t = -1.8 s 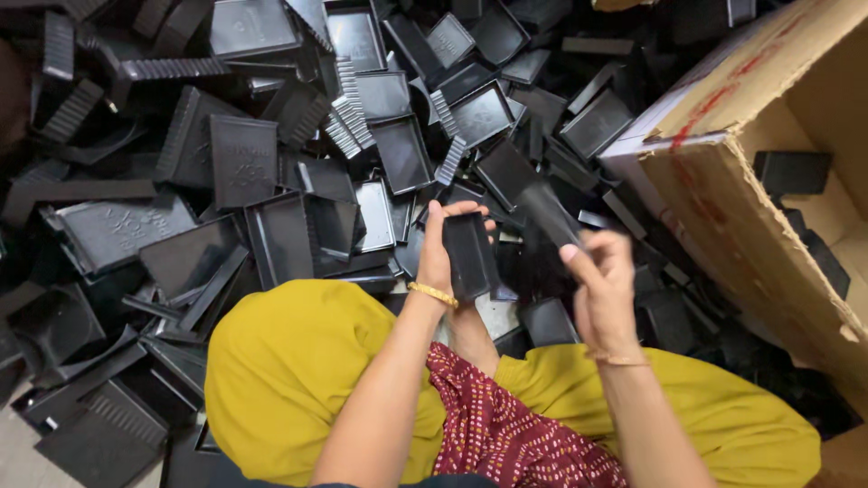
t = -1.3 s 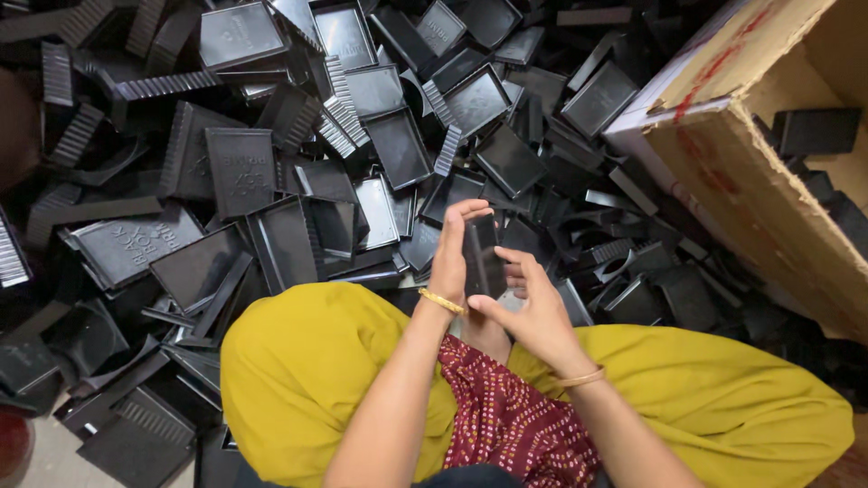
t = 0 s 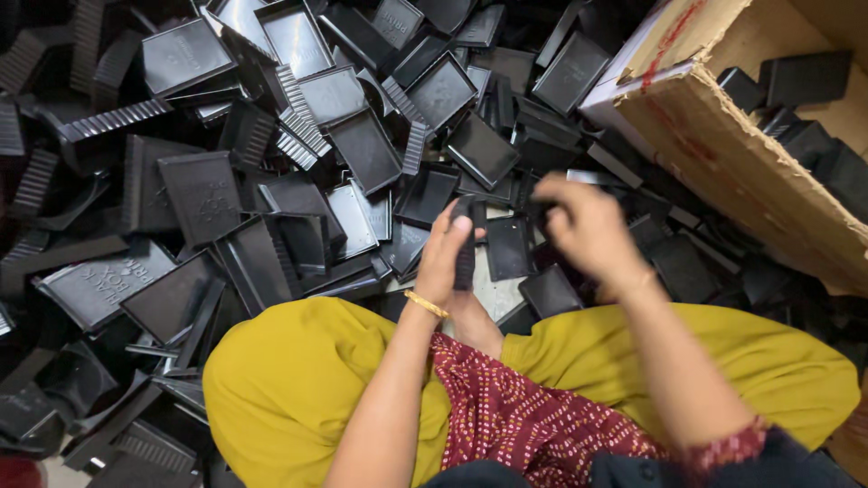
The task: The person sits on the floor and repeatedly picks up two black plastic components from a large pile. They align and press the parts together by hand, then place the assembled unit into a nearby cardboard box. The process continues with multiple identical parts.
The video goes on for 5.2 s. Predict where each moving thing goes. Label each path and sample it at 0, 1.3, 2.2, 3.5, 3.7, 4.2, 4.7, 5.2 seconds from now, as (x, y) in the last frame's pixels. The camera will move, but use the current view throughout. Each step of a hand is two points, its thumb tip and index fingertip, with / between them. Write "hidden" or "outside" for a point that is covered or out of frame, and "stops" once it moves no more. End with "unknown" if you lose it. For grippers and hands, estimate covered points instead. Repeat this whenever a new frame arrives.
black plastic box half: (541, 214) (476, 252) hidden hidden hidden hidden hidden hidden
black plastic box half: (427, 197) (427, 197) (427, 197) (454, 260) (455, 253) (457, 267) (481, 270) hidden
black plastic box half: hidden hidden hidden (484, 248) (477, 241) (470, 261) (485, 264) hidden
left hand: (463, 220)/(465, 197) (431, 216)/(466, 212) (434, 150)/(384, 109) (439, 209)/(456, 199) (441, 214)/(459, 201) (444, 221)/(464, 205) (469, 205)/(440, 226) (446, 213)/(425, 189)
right hand: (554, 215)/(543, 193) (466, 303)/(490, 257) (818, 189)/(764, 159) (476, 277)/(499, 226) (478, 272)/(496, 224) (475, 291)/(484, 247) (488, 289)/(492, 261) (645, 198)/(665, 162)

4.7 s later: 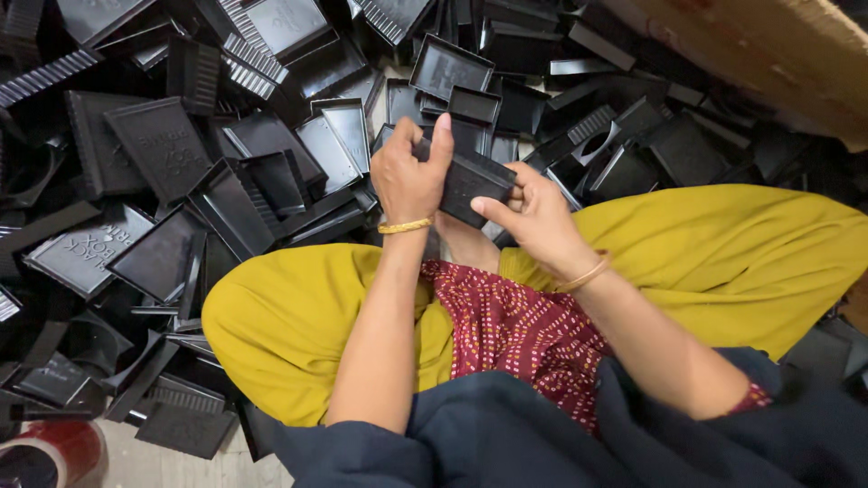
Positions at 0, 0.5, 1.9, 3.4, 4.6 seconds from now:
black plastic box half: hidden hidden (440, 139) (714, 14) hidden
black plastic box half: hidden hidden (544, 149) (721, 6) hidden
left hand: (446, 119)/(421, 149) (432, 139)/(406, 117) (442, 123)/(424, 117) (473, 114)/(453, 102) (458, 155)/(474, 134)
right hand: (480, 207)/(481, 178) (634, 73)/(656, 29) (525, 183)/(562, 145) (751, 34)/(709, 12) (489, 216)/(499, 157)

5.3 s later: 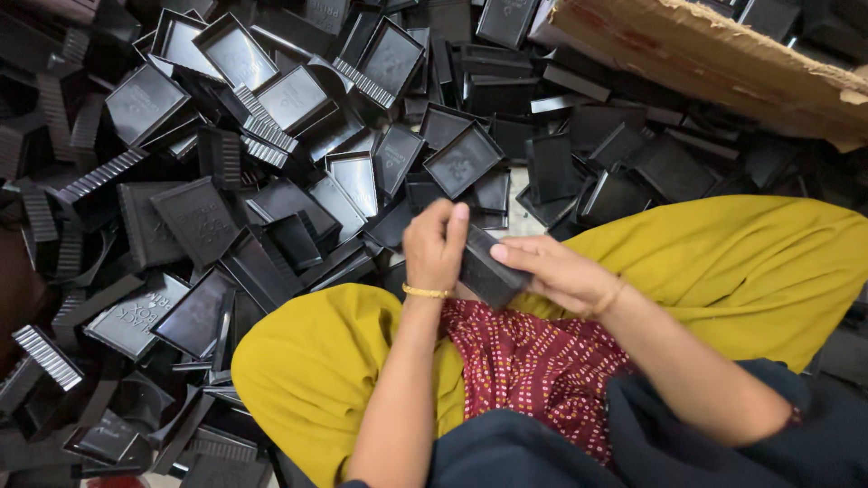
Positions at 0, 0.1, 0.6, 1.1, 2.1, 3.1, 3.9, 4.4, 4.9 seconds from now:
black plastic box half: (491, 262) (481, 246) hidden hidden hidden hidden hidden hidden hidden
black plastic box half: (464, 160) (464, 160) (464, 154) (431, 241) (454, 246) hidden hidden hidden hidden
black plastic box half: hidden hidden hidden (520, 178) (462, 241) hidden hidden hidden hidden
black plastic box half: hidden hidden hidden hidden (442, 187) (451, 206) (467, 238) (458, 273) (720, 63)
black plastic box half: hidden hidden hidden hidden hidden (603, 142) (478, 231) (465, 270) (726, 57)
left hand: (457, 207)/(459, 218) (442, 199)/(434, 223) (517, 182)/(495, 174) (383, 212)/(415, 187) (399, 196)/(437, 215) (418, 198)/(398, 160) (438, 198)/(469, 179) (401, 200)/(445, 226) (500, 192)/(494, 174)
right hand: (498, 258)/(478, 246) (492, 270)/(482, 248) (649, 87)/(639, 73) (510, 195)/(537, 166) (470, 274)/(486, 249) (585, 155)/(643, 120) (464, 244)/(488, 209) (459, 280)/(455, 269) (677, 124)/(644, 127)

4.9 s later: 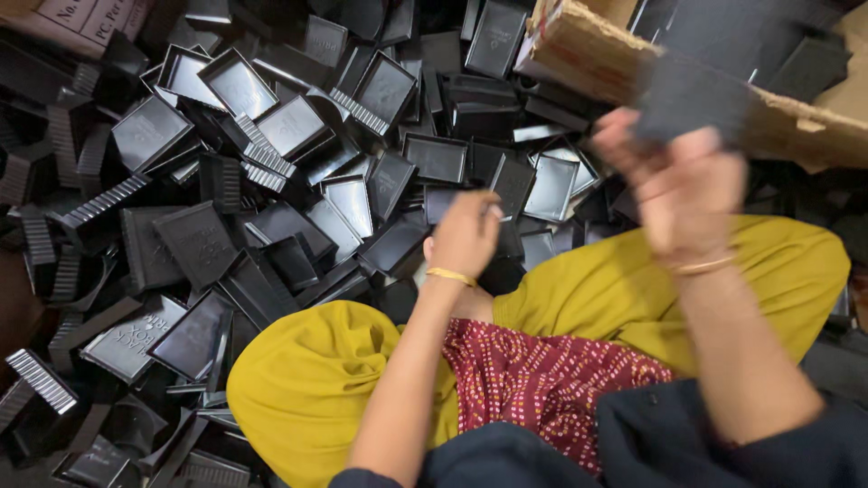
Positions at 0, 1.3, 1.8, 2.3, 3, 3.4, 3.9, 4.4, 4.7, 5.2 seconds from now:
black plastic box half: hidden hidden (421, 219) (457, 258) (427, 242) (430, 242) (458, 266) (454, 247) (462, 260) (661, 90)
black plastic box half: hidden hidden (511, 225) (462, 209) stops
black plastic box half: hidden hidden hidden hidden hidden (511, 196) (483, 235) (471, 235) (468, 255) (666, 83)
left hand: (491, 215)/(485, 198) (465, 199)/(449, 188) (389, 219)/(387, 193) (420, 219)/(447, 214) (381, 214)/(410, 204) (386, 207)/(419, 195) (428, 210)/(458, 193) (408, 211)/(450, 192) (414, 212)/(447, 218) (428, 171)/(407, 150)
right hand: (653, 152)/(623, 155) (720, 83)/(700, 69) (513, 243)/(516, 227) (482, 247)/(488, 239) (470, 251)/(464, 218) (521, 210)/(505, 198) (506, 218)/(505, 207) (478, 268)/(486, 214) (480, 273)/(472, 255) (645, 140)/(639, 132)

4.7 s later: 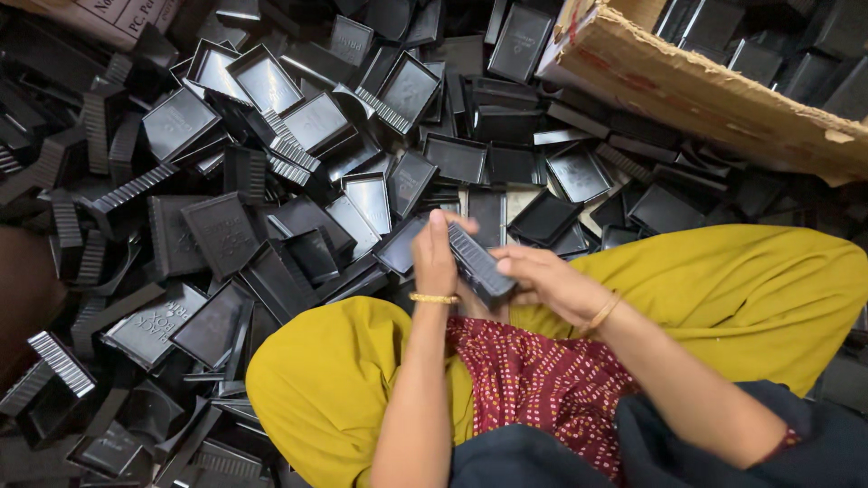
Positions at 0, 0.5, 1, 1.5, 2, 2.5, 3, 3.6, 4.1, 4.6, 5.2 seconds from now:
black plastic box half: (475, 263) (683, 100) hidden hidden hidden hidden hidden hidden hidden hidden hidden
black plastic box half: (481, 258) (688, 94) hidden hidden hidden hidden hidden hidden hidden hidden hidden
black plastic box half: (410, 183) (416, 190) (423, 197) (449, 226) (462, 245) (501, 209) hidden hidden hidden hidden hidden
black plastic box half: (515, 164) (515, 164) (500, 179) (468, 215) (467, 237) (506, 203) hidden hidden hidden hidden hidden
black plastic box half: hidden hidden hidden hidden hidden hidden (486, 189) (471, 241) (475, 265) (640, 119) hidden
black plastic box half: (542, 220) (542, 220) (542, 220) (542, 220) (542, 220) (538, 223) (535, 225) (505, 220) (484, 257) (648, 108) hidden
left hand: (430, 213)/(461, 221) (444, 174)/(423, 152) (441, 202)/(412, 155) (405, 199)/(437, 177) (426, 188)/(421, 210) (457, 170)/(464, 184) (477, 201)/(469, 172) (434, 207)/(470, 190) (433, 200)/(461, 215) (431, 155)/(435, 132) (431, 206)/(434, 186)
right hand: (493, 276)/(485, 259) (665, 149)/(659, 141) (506, 199)/(480, 149) (474, 265)/(487, 223) (505, 240)/(492, 256) (543, 203)/(553, 202) (553, 234)/(547, 213) (493, 252)/(511, 201) (493, 267)/(486, 245) (678, 160)/(655, 149) (561, 172)/(566, 128)

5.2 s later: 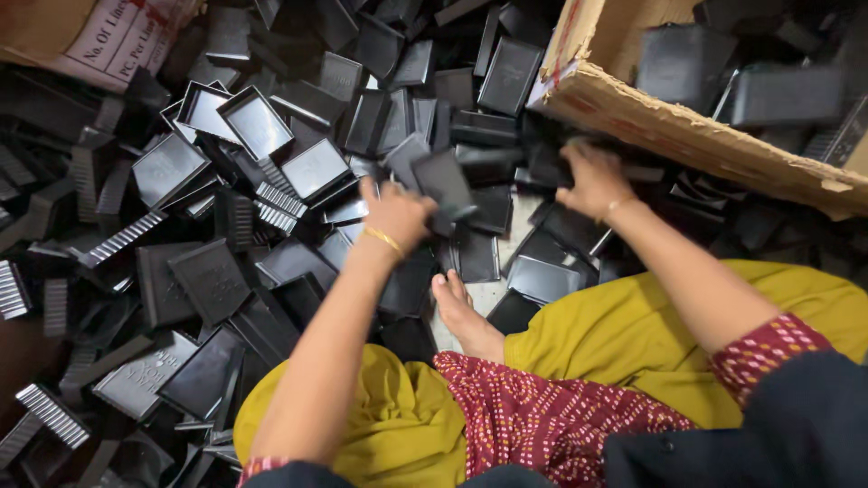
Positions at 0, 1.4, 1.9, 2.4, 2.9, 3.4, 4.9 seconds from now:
black plastic box half: (443, 187) (476, 290) (667, 130) hidden hidden hidden hidden
black plastic box half: hidden (485, 283) (672, 122) hidden hidden hidden hidden
black plastic box half: hidden hidden hidden (454, 218) (465, 255) stops
black plastic box half: hidden hidden hidden hidden (503, 198) (481, 247) (473, 251)
left hand: (425, 229)/(428, 209) (456, 229)/(450, 246) (475, 218)/(474, 204) (443, 210)/(440, 165) (416, 221)/(447, 215) (427, 224)/(454, 218) (419, 221)/(446, 222)
right hand: (555, 193)/(558, 149) (487, 287)/(466, 287) (710, 163)/(684, 142) (532, 248)/(550, 195) (517, 225)/(542, 205) (473, 294)/(487, 244) (480, 286)/(485, 243)

